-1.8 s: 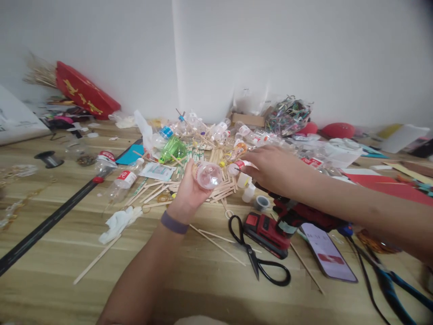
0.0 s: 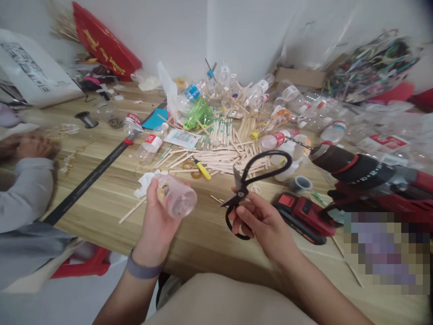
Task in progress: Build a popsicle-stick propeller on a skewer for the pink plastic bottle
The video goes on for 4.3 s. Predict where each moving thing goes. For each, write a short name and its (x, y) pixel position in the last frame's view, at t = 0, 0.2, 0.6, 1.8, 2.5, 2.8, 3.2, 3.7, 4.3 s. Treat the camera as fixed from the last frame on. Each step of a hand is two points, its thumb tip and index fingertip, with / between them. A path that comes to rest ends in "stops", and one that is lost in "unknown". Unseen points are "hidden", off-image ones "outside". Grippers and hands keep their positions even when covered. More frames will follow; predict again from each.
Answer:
small pink plastic bottle: (175, 196) (179, 218) (194, 244) (205, 188) (203, 179) (205, 179) (207, 177) (206, 179) (203, 180)
black scissors: (247, 188) (231, 176) (231, 181) (255, 218) (261, 226) (261, 205) (256, 226) (260, 224) (251, 217)
left hand: (159, 176)/(174, 179) (162, 186)/(185, 191) (187, 211)/(212, 211) (188, 170)/(200, 169) (205, 166)/(199, 165) (210, 169)/(199, 165) (208, 165)/(203, 164) (209, 166)/(205, 166) (210, 169)/(200, 165)
right hand: (235, 206)/(231, 195) (235, 198)/(235, 187) (242, 193)/(241, 183) (278, 232)/(250, 210) (256, 224)/(241, 227) (265, 216)/(246, 200) (260, 220)/(237, 237) (259, 220)/(235, 225) (253, 217)/(236, 205)

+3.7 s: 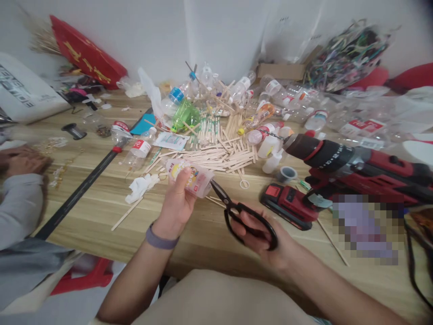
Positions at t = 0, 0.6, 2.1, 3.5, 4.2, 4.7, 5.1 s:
small pink plastic bottle: (191, 178) (189, 179) (198, 178) (209, 190) (206, 193) (209, 202) (207, 196)
black scissors: (241, 215) (236, 210) (240, 221) (248, 206) (255, 215) (265, 241) (259, 231)
left hand: (191, 165)/(190, 166) (194, 168)/(186, 165) (187, 163)/(194, 165) (195, 183)/(203, 176) (193, 188)/(203, 182) (193, 181)/(206, 189) (187, 185)/(198, 184)
right hand: (239, 211)/(220, 219) (238, 210)/(223, 201) (248, 212)/(217, 216) (248, 204)/(247, 189) (251, 216)/(245, 203) (263, 246)/(236, 244) (244, 232)/(244, 210)

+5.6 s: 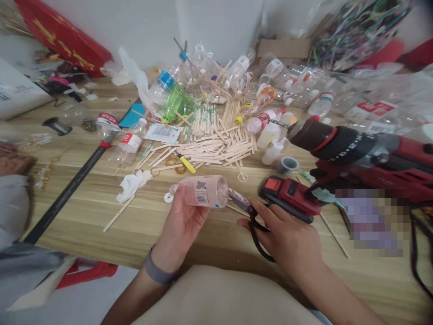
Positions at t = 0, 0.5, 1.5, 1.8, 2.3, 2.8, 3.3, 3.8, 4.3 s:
black scissors: (253, 217) (259, 212) (260, 242) (258, 231) (253, 230) (257, 232) (260, 224) stops
left hand: (184, 184)/(195, 178) (188, 185)/(202, 181) (190, 181)/(199, 179) (186, 181)/(193, 177) (188, 183)/(191, 178) (194, 183)/(203, 179) (189, 182)/(201, 180) (190, 181)/(203, 180) unknown
right hand: (243, 219)/(250, 200) (260, 213)/(257, 202) (243, 252)/(237, 235) (240, 239)/(245, 210) (237, 233)/(243, 214) (239, 232)/(244, 227) (250, 235)/(256, 213) (250, 233)/(257, 211) (255, 228)/(259, 210)

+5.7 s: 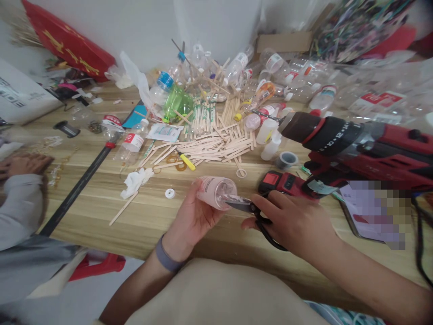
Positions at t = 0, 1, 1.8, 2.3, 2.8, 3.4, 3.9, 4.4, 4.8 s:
small pink plastic bottle: (216, 192) (224, 197) (224, 197) (213, 185) (206, 184) (206, 184) (202, 181) (199, 182) (198, 182)
black scissors: (258, 212) (264, 203) (273, 238) (262, 229) (258, 222) (254, 228) (252, 235) stops
left hand: (201, 180)/(215, 180) (206, 183)/(226, 186) (208, 180)/(223, 183) (200, 175)/(208, 174) (190, 172)/(197, 170) (190, 175)/(195, 170) (189, 175)/(193, 167) (185, 174)/(188, 165) (186, 175)/(187, 165)
right hand: (244, 220)/(254, 201) (255, 204)/(261, 196) (275, 225)/(258, 254) (238, 243)/(245, 228) (238, 234)/(246, 211) (235, 234)/(250, 220) (236, 221)/(238, 240) (223, 235)/(236, 226) (223, 241)/(235, 225)

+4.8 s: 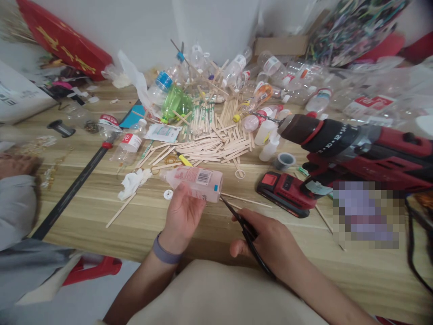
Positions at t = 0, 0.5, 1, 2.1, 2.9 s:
black scissors: (248, 236) (250, 238) (250, 233) (245, 235) (239, 224)
left hand: (185, 176)/(186, 166) (189, 180)/(183, 165) (185, 177)/(189, 165) (187, 181)/(185, 166) (172, 172)/(183, 169)
right hand: (223, 242)/(235, 227) (222, 235)/(234, 231) (253, 210)/(230, 229) (222, 237)/(237, 225) (233, 223)/(233, 214)

